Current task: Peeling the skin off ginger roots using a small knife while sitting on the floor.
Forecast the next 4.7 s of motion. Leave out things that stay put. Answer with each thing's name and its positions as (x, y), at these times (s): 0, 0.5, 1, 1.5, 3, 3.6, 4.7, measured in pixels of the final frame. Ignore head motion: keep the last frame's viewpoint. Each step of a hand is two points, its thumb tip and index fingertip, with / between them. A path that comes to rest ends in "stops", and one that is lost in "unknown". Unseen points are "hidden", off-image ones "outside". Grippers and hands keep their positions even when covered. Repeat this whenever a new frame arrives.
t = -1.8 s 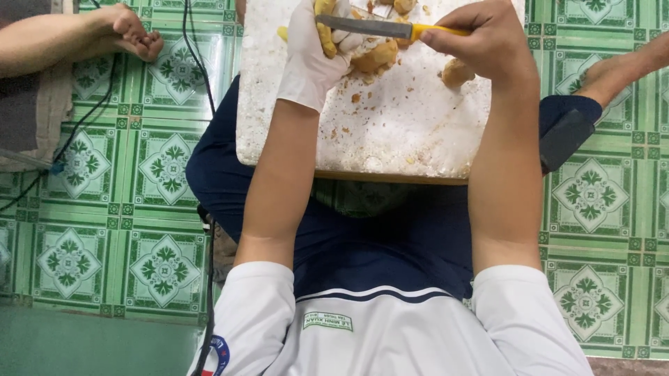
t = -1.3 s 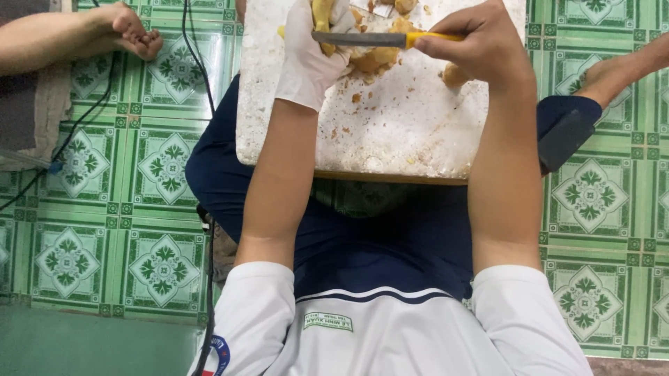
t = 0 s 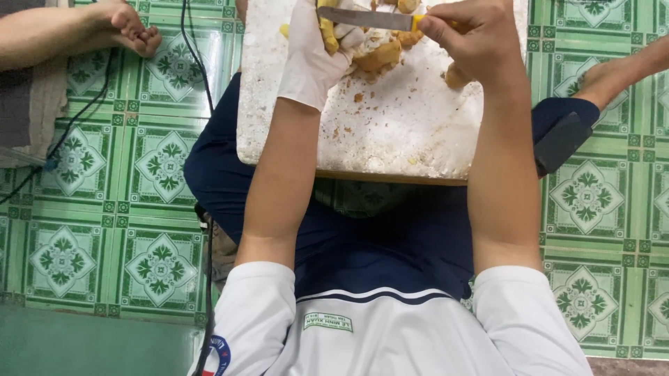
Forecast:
small knife with yellow handle: (402, 22) (398, 35) (405, 22) (403, 27) (405, 26) (405, 39) (406, 29)
partly peeled ginger root: (327, 21) (326, 17) (327, 21) (326, 17) (326, 17) (338, 18) (346, 18)
left hand: outside/(326, 9) outside/(325, 4) outside/(329, 7) outside/(325, 12) outside/(330, 3) outside outside
right hand: (423, 20)/(427, 14) (417, 31)/(420, 23) (420, 19)/(430, 13) (420, 26)/(430, 20) (421, 24)/(432, 21) (418, 34)/(431, 26) (413, 37)/(429, 12)

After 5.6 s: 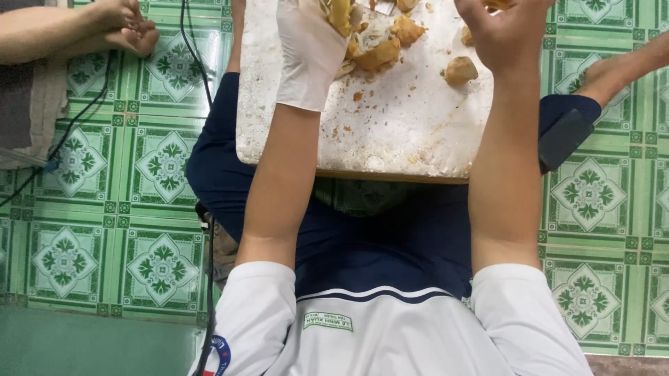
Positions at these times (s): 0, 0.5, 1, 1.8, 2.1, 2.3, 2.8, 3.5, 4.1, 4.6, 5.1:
small knife with yellow handle: (491, 4) (495, 3) (499, 3) (441, 2) (429, 1) (425, 2) (427, 2) (421, 3) stops
partly peeled ginger root: (340, 15) (336, 21) (323, 12) (349, 15) (350, 17) (357, 19) (359, 24) (361, 30) (362, 32) (358, 8) hidden
left hand: outside outside outside outside outside outside outside outside outside outside outside/(390, 8)
right hand: outside outside outside (422, 4)/outside (422, 11)/outside (421, 13)/outside (421, 11)/outside (421, 15)/outside stops

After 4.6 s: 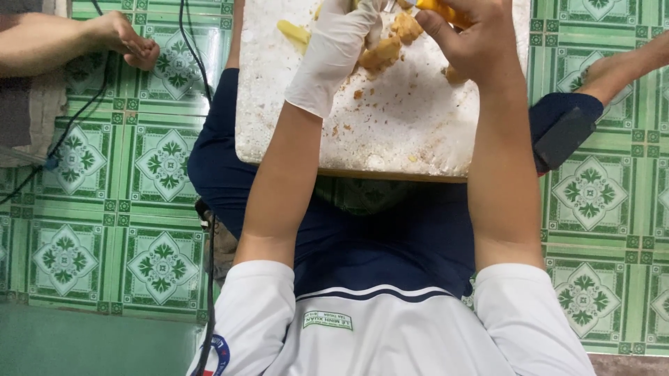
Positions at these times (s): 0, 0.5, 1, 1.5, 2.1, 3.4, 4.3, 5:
partly peeled ginger root: (358, 6) hidden hidden hidden (350, 6) (360, 32) (350, 8) (354, 19)
left hand: outside outside/(390, 6) outside outside outside outside/(385, 1) outside/(381, 4) outside/(374, 7)
right hand: (419, 15)/outside (417, 13)/outside (418, 16)/outside (419, 20)/(426, 3) (417, 14)/outside (413, 19)/outside (407, 17)/(416, 4) (412, 11)/(420, 11)

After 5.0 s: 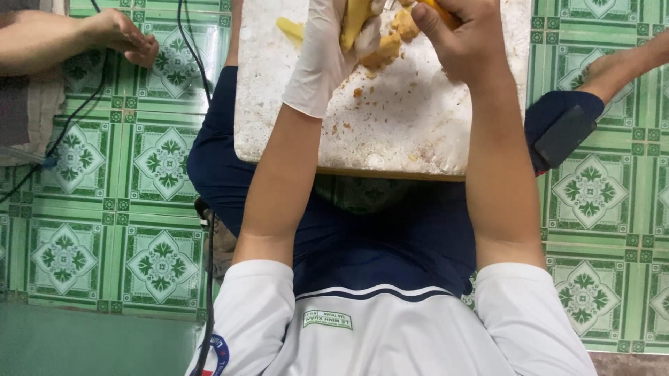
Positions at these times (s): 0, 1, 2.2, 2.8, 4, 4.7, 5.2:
small knife with yellow handle: (423, 2) (416, 4) (412, 4) (388, 36) (457, 6) (449, 5) (451, 5)
partly peeled ginger root: (355, 18) (354, 17) (344, 15) (342, 15) hidden (329, 6) hidden
left hand: outside/(376, 6) outside outside outside unknown
right hand: (414, 9)/(422, 10) (408, 16)/(418, 17) (408, 21)/(417, 24) (399, 51)/(404, 34) outside/(452, 11) (418, 3)/(440, 5) (421, 2)/(447, 14)

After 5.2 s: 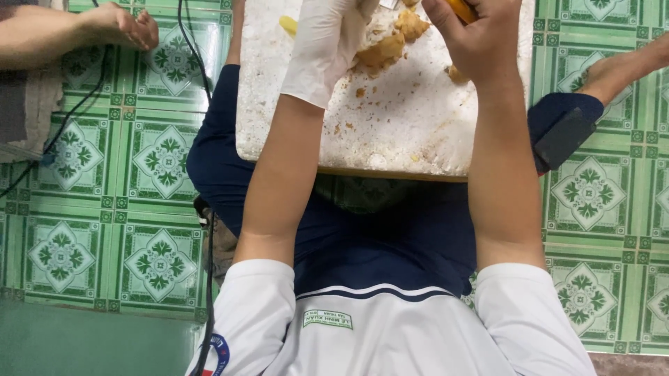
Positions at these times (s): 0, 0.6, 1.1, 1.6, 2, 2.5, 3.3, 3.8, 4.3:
small knife with yellow handle: (455, 4) (450, 3) (455, 3) (425, 2) (422, 3) (432, 1) (468, 1) (433, 1) (435, 2)
right hand: (424, 0)/(450, 13) (427, 7)/(446, 15) (434, 5)/(439, 5) (415, 21)/(433, 18) (412, 22)/(424, 4) (416, 7)/(438, 5) outside/(458, 6) (417, 4)/(431, 2) (407, 1)/outside

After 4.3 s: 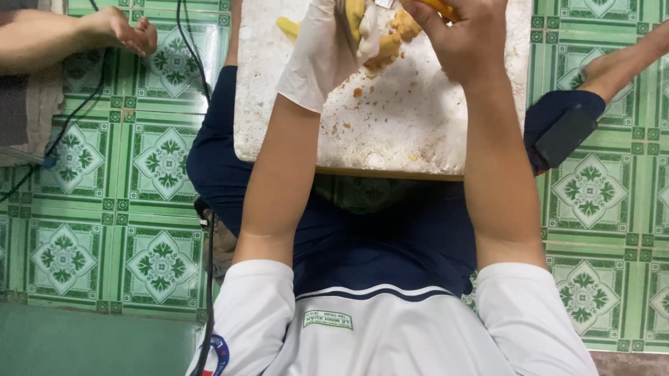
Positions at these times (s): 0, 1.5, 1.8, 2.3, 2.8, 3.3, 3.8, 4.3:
small knife with yellow handle: (432, 3) (413, 4) (413, 3) (414, 3) (452, 4) (486, 5) (463, 8) (421, 4)
partly peeled ginger root: (354, 16) (366, 18) (366, 20) (363, 21) (359, 20) (355, 16) (363, 13) (374, 14)
left hand: outside/(366, 3) outside outside/(382, 0) outside/(376, 5) outside/(377, 9) outside outside outside
right hand: (404, 2)/outside (408, 14)/outside (405, 15)/outside (401, 12)/outside outside/(479, 9) outside/(472, 15) outside/(445, 13) (412, 15)/outside

